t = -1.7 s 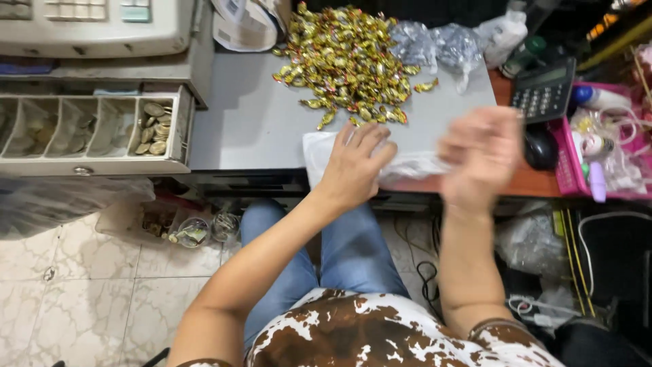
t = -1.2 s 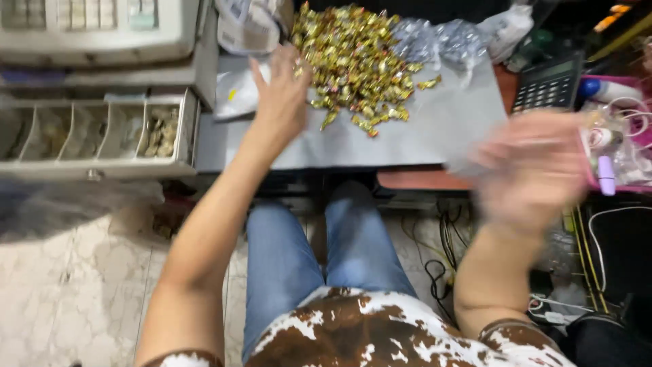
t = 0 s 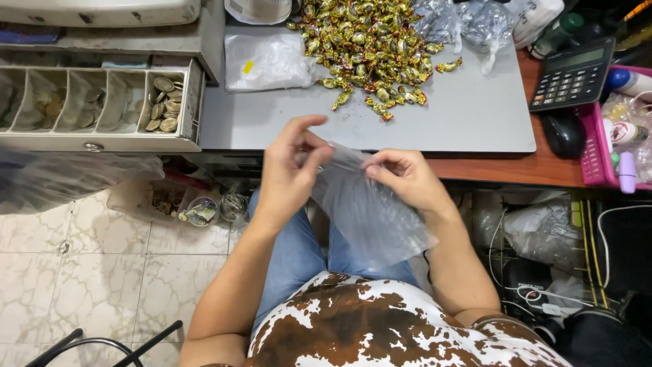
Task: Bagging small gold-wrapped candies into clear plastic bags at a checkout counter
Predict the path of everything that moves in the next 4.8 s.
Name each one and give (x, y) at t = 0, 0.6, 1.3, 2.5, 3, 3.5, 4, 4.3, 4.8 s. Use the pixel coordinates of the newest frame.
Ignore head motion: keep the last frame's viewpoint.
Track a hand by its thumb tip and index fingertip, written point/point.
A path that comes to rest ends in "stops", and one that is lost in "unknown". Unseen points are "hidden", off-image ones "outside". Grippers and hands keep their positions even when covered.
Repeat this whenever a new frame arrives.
clear plastic bag: (369, 209) (365, 157) (374, 176) (380, 185) (379, 184) (386, 162) (378, 158) (371, 159) (369, 160)
bunch of gold-wrapped candies: hidden hidden (386, 98) (365, 190) (370, 185) (377, 156) hidden hidden hidden
bunch of gold-wrapped candies: hidden hidden hidden hidden (429, 63) (420, 104) (389, 133) (372, 141) hidden
left hand: (330, 148)/(326, 122) (336, 166)/(312, 152) (328, 193)/(353, 201) (364, 197)/(380, 164) (362, 194)/(381, 164) (377, 157)/(385, 128) (381, 162)/(387, 126) (371, 158)/(377, 120) (361, 168)/(370, 135)
right hand: (364, 170)/(361, 166) (366, 180)/(381, 158) (375, 104)/(395, 82) (413, 112)/(435, 48) (439, 66)/(434, 68) (432, 104)/(419, 97) (379, 98)/(366, 98) (376, 132)/(359, 122) (413, 67)/(414, 63)

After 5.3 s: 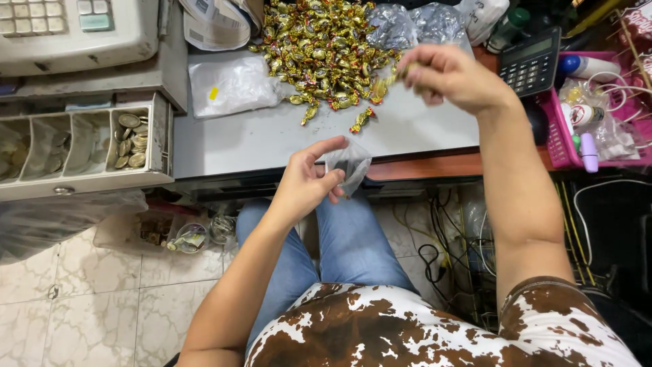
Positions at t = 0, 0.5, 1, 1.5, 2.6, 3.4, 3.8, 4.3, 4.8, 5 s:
clear plastic bag: (347, 166) (349, 175) (340, 172) (340, 166) (332, 169) (338, 169) (337, 190) (332, 174) (340, 171) (341, 170)
bunch of gold-wrapped candies: (392, 79) (344, 140) hidden hidden hidden hidden hidden hidden hidden hidden
bunch of gold-wrapped candies: hidden hidden hidden hidden (370, 91) (336, 147) (334, 182) hidden hidden hidden
bunch of gold-wrapped candies: hidden hidden hidden hidden hidden hidden hidden (366, 81) (399, 73) (386, 83)
left hand: (342, 173)/(348, 141) (346, 174)/(349, 138) (334, 178)/(333, 142) (334, 176)/(333, 141) (324, 182)/(328, 148) (334, 174)/(338, 143) (332, 188)/(332, 156) (325, 184)/(327, 153) (332, 181)/(335, 149) (333, 180)/(337, 148)
right hand: (408, 77)/(399, 76) (334, 150)/(330, 144) (362, 97)/(360, 76) (423, 74)/(415, 74) (366, 98)/(375, 86) (349, 141)/(338, 137) (340, 192)/(320, 179) (362, 89)/(365, 81) (402, 75)/(401, 74) (390, 87)/(383, 81)

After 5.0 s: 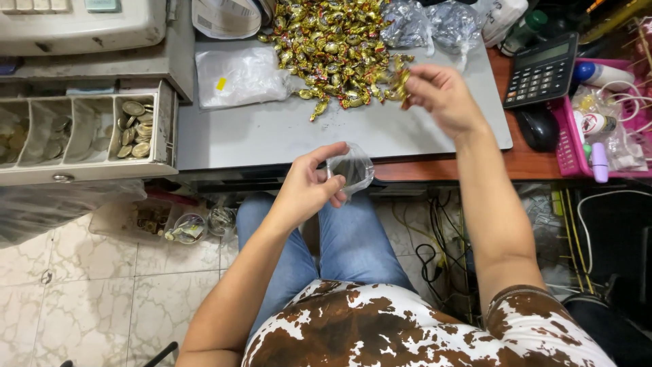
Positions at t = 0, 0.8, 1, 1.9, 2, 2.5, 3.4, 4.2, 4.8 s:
clear plastic bag: (350, 169) (343, 171) (346, 170) (344, 166) (348, 166) (353, 166) (340, 170) (347, 163) (357, 157)
bunch of gold-wrapped candies: (401, 82) (361, 173) (356, 165) hidden hidden hidden hidden hidden hidden
bunch of gold-wrapped candies: hidden hidden hidden (388, 82) (392, 82) (426, 72) (336, 160) hidden hidden
bunch of gold-wrapped candies: hidden hidden hidden hidden hidden hidden hidden (380, 56) (359, 104)
left hand: (342, 179)/(347, 146) (341, 178)/(343, 145) (341, 178)/(343, 146) (339, 175)/(338, 142) (341, 176)/(340, 141) (346, 175)/(346, 141) (343, 169)/(332, 137) (341, 170)/(336, 138) (351, 159)/(345, 125)
right hand: (405, 85)/(399, 80) (357, 166)/(351, 165) (351, 158)/(341, 150) (391, 91)/(388, 86) (400, 89)/(394, 83) (423, 74)/(422, 65) (347, 171)/(335, 160) (397, 68)/(378, 51) (370, 80)/(356, 66)

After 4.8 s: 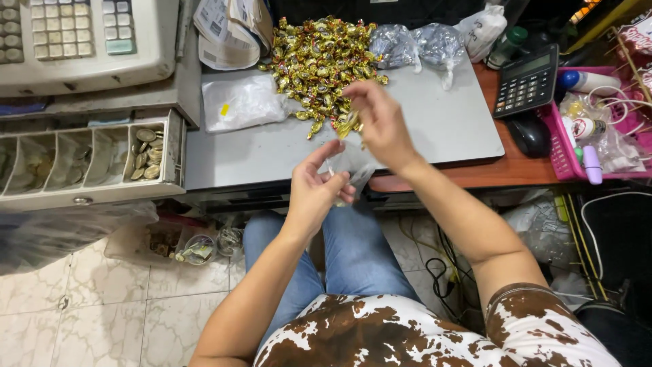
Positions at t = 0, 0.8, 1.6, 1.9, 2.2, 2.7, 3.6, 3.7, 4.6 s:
clear plastic bag: (351, 171) (336, 180) (334, 180) (335, 182) (331, 193) (318, 226) (299, 240) (296, 231) (341, 229)
bunch of gold-wrapped candies: hidden hidden (400, 97) (403, 99) (322, 184) hidden hidden hidden hidden
left hand: (346, 173)/(339, 142) (330, 177)/(320, 146) (331, 177)/(321, 147) (330, 178)/(320, 147) (329, 193)/(325, 162) (309, 225)/(315, 205) (296, 241)/(307, 245) (304, 238)/(315, 245) (331, 218)/(347, 206)
right hand: (359, 100)/(344, 88) (335, 100)/(325, 83) (393, 93)/(391, 85) (397, 107)/(395, 97) (330, 182)/(317, 179) (321, 234)/(317, 217) (347, 220)/(347, 240) (340, 226)/(344, 242) (348, 210)/(354, 202)

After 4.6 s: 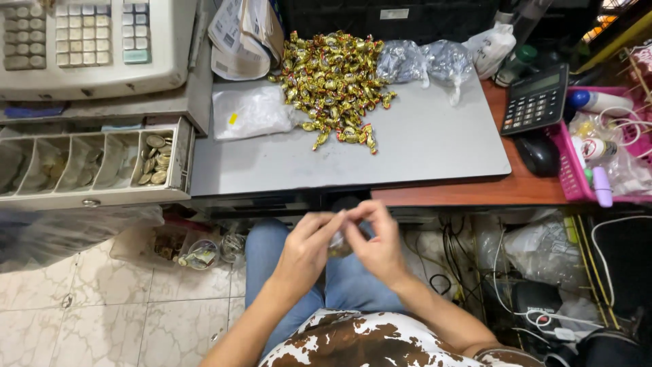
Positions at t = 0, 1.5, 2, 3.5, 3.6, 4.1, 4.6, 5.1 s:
pack of clear plastic bags with yellow sticker: (253, 112) (253, 112) (246, 105) (238, 104) (237, 105) (236, 98) (244, 100) (242, 100)
clear plastic bag: (339, 241) (421, 89) (425, 81) stops
left hand: (329, 229)/(345, 218) (333, 139)/(334, 127) (292, 133)/(263, 100) (283, 126)/(269, 104) (283, 127)/(270, 105) (278, 126)/(263, 105) (282, 138)/(267, 103) (279, 134)/(269, 107)
right hand: (347, 222)/(353, 215) (426, 47)/(421, 47) (295, 107)/(286, 97) (276, 112)/(279, 112) (275, 114)/(279, 113) (289, 107)/(288, 111) (275, 140)/(266, 131) (279, 128)/(273, 120)

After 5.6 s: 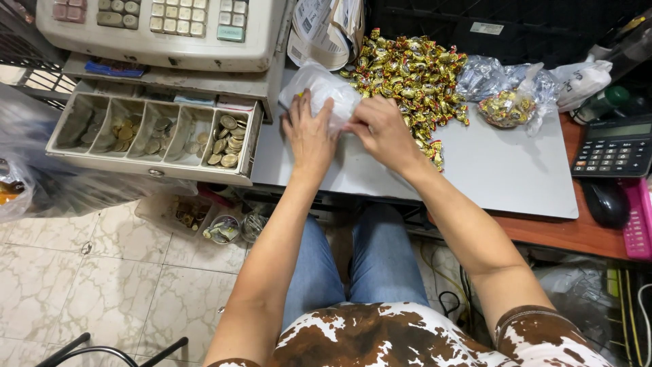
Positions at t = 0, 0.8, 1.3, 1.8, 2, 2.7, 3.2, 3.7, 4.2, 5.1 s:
pack of clear plastic bags with yellow sticker: (320, 94) (315, 108) (309, 109) (305, 105) (304, 110) (308, 117) stops
clear plastic bag: hidden (334, 161) (385, 175) (390, 159) (384, 174) (414, 246) (440, 227) (433, 264) (401, 249) (420, 189)
clear plastic bag: hidden hidden hidden hidden hidden hidden hidden (457, 229) (395, 19) (338, 94)
left hand: (340, 129)/(331, 103) (343, 117)/(346, 115) (340, 118)/(339, 115) (334, 115)/(331, 116) (332, 116)/(330, 117) (400, 259)/(414, 231) (375, 225)/(366, 212) (400, 237)/(393, 221) (362, 231)/(359, 221) (372, 229)/(371, 227)
right hand: (343, 126)/(351, 128) (340, 175)/(339, 181) (426, 199)/(421, 207) (391, 167)/(395, 165) (410, 185)/(406, 188) (446, 248)/(444, 235) (497, 227)/(502, 217) (414, 242)/(419, 233) (414, 31)/(413, 28) (435, 167)/(440, 169)

